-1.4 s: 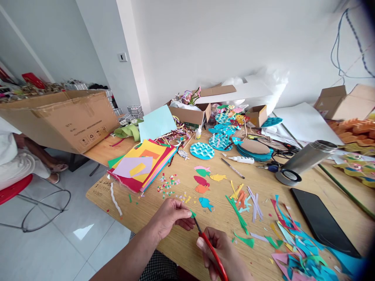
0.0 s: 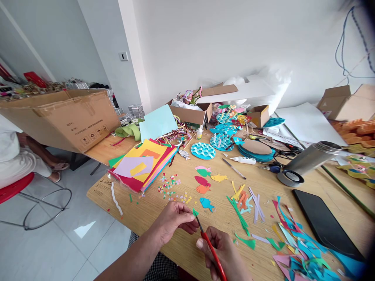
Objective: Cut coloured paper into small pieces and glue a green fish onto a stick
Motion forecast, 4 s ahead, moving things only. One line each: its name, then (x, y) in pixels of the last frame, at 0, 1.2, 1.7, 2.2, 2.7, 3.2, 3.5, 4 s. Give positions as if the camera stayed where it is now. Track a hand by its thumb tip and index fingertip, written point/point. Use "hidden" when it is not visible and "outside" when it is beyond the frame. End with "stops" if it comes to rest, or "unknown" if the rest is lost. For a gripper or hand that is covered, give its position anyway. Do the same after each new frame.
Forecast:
red-handled scissors: (208, 244) (215, 248) (214, 248) (214, 249) (215, 250) (216, 250) (215, 248) (207, 220)
small green paper piece: (195, 212) (192, 218) (193, 221) (193, 222) (193, 222) (194, 222) (194, 221) (183, 209)
left hand: (196, 218)/(195, 221) (193, 220)/(190, 220) (192, 223)/(190, 222) (193, 223)/(191, 222) (193, 224)/(191, 222) (194, 223)/(192, 222) (194, 223)/(192, 222) (184, 211)/(183, 212)
right hand: (193, 235)/(205, 246) (201, 248)/(210, 254) (199, 250)/(212, 254) (199, 250)/(212, 253) (198, 250)/(213, 254) (199, 252)/(214, 253) (200, 249)/(212, 252) (191, 222)/(198, 222)

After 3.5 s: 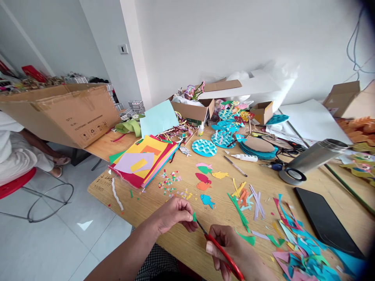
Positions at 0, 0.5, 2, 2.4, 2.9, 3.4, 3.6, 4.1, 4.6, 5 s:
red-handled scissors: (216, 244) (207, 217) (206, 210) (209, 234) stops
small green paper piece: (195, 217) (183, 205) (188, 206) (192, 205) (196, 208) (196, 210) stops
left hand: (194, 219)/(192, 218) (185, 208)/(183, 208) (188, 205)/(186, 208) (192, 205)/(190, 209) (195, 208)/(193, 212) (195, 209)/(194, 213) stops
right hand: (200, 245)/(213, 248) (191, 218)/(198, 218) (193, 204)/(196, 210) (198, 228)/(203, 244) (199, 229)/(205, 245) (198, 229)/(204, 244) (197, 229)/(204, 244) stops

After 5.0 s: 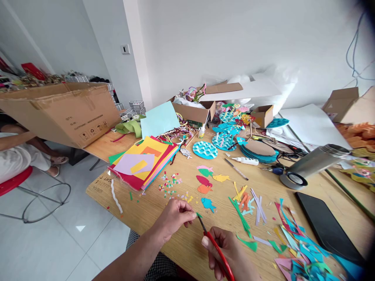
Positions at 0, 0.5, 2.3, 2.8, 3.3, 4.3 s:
red-handled scissors: (212, 242) (212, 242) hidden hidden (234, 278) (233, 279)
left hand: (198, 215)/(195, 220) (198, 215)/(196, 218) (185, 215)/(186, 220) (173, 207)/(179, 211) (168, 209)/(178, 207) (169, 213)/(179, 210)

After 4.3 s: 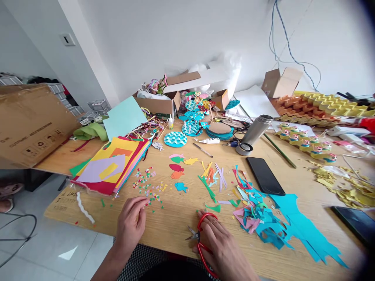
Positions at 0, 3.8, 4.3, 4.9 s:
red-handled scissors: (201, 240) hidden hidden (187, 236)
left hand: (142, 207)/(151, 201) (170, 197)/(175, 196) (194, 236)/(200, 217) (153, 236)/(159, 227)

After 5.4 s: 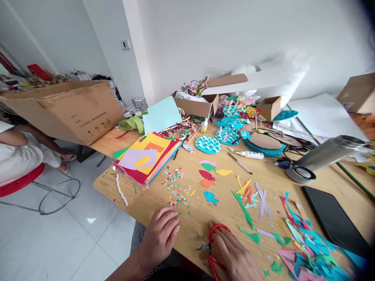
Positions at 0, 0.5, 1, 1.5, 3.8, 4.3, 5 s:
red-handled scissors: (212, 247) (243, 264) outside (363, 258) (284, 226) (262, 224) (233, 221)
red paper scrap: (290, 212) (290, 212) (290, 212) (290, 212) (245, 209) (230, 210) (208, 212)
left hand: (175, 226)/(183, 220) (173, 214)/(179, 210) (176, 214)/(180, 210) (178, 214)/(181, 211) (229, 258)/(229, 249) (200, 218)/(203, 216) (207, 208)/(205, 216)

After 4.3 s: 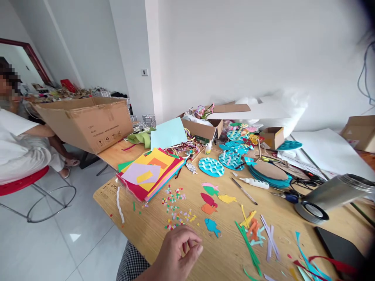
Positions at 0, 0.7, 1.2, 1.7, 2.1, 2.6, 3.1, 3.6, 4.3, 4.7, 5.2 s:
red-handled scissors: (267, 265) (236, 256) (244, 254) (244, 262) (243, 261) (239, 260) outside outside outside outside outside
red paper scrap: (232, 243) (209, 242) (211, 241) (212, 240) (213, 238) (211, 237) (205, 234) (208, 242) (210, 243) (210, 244) (212, 246)
left hand: (200, 248)/(203, 246) (208, 237)/(205, 247) (213, 244)/(207, 253) (219, 240)/(218, 245) (222, 241)/(217, 246) (218, 239)/(216, 248) (212, 231)/(209, 237) (217, 239)/(215, 248) (217, 239)/(214, 247) (218, 240)/(215, 248) (220, 243)/(215, 250)

